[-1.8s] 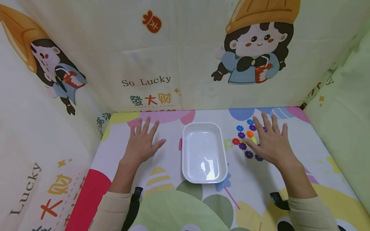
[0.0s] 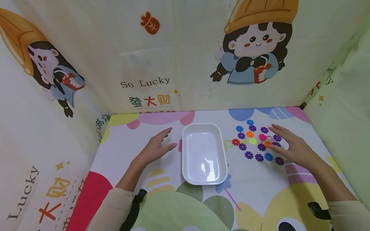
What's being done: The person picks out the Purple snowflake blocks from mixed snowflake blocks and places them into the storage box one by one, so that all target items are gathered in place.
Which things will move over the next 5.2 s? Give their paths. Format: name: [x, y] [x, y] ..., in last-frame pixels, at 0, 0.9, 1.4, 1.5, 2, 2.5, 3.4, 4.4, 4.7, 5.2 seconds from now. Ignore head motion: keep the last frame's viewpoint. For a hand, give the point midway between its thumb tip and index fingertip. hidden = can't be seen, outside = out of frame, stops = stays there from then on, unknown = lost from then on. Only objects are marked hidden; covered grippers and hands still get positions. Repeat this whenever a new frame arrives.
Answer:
purple snowflake block: [280, 161] [280, 161] [280, 161] [280, 161] [279, 160] [279, 160] [279, 161] [261, 145] [251, 141] [230, 142]
left hand: [174, 137] [180, 137] [183, 140] stops
right hand: [270, 138] [278, 151] [281, 159] [281, 160] [281, 162] [281, 163] [282, 162] [263, 148] [253, 142] [231, 142]

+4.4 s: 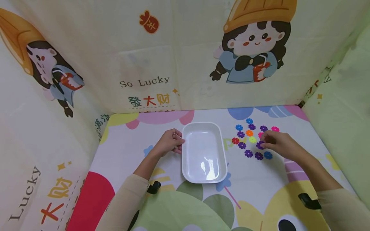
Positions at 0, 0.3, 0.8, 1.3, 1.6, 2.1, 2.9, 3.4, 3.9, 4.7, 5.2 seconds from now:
purple snowflake block: [261, 144] [250, 140] [229, 140] [210, 147] [203, 152] [198, 159] [196, 167] [194, 171] stops
right hand: [263, 146] [253, 141] [230, 141] [210, 148] [203, 153] [198, 160] [195, 168] [193, 171] [193, 172] [199, 163] [212, 154]

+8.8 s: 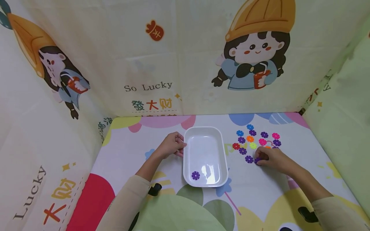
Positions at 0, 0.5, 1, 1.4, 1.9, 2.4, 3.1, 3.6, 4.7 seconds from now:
purple snowflake block: [258, 160] [250, 154] [235, 147] [224, 148] [210, 152] [199, 157] [194, 163] stops
right hand: [258, 163] [251, 155] [235, 149] [224, 149] [209, 153] [198, 159] [193, 164] stops

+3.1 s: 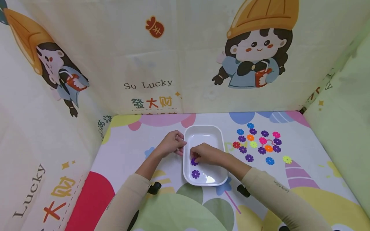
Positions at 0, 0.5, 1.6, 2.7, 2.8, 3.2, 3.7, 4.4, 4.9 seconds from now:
right hand: [193, 163] [193, 164] [193, 164] [215, 154] [220, 152] [237, 148] [248, 154] [249, 159] [250, 160]

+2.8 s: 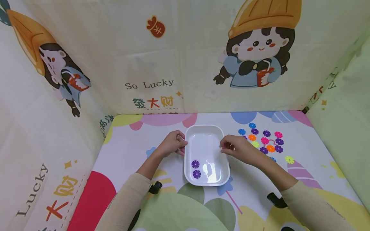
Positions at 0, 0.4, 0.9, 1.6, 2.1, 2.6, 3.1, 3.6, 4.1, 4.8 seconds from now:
purple snowflake block: [251, 158] [251, 158] [251, 158] [250, 158] [251, 158] [251, 157] [248, 152] [241, 146] [226, 142] [208, 145]
right hand: [222, 152] [238, 148] [249, 154] [251, 160] [252, 160] [252, 159] [250, 154] [242, 148] [226, 143] [208, 146]

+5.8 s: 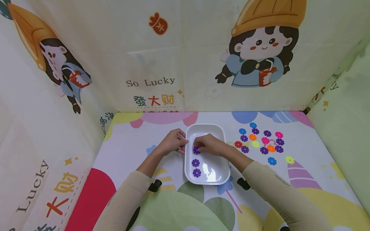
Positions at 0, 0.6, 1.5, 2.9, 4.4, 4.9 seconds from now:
right hand: [195, 151] [194, 153] [194, 154] [215, 143] [246, 149] [245, 150]

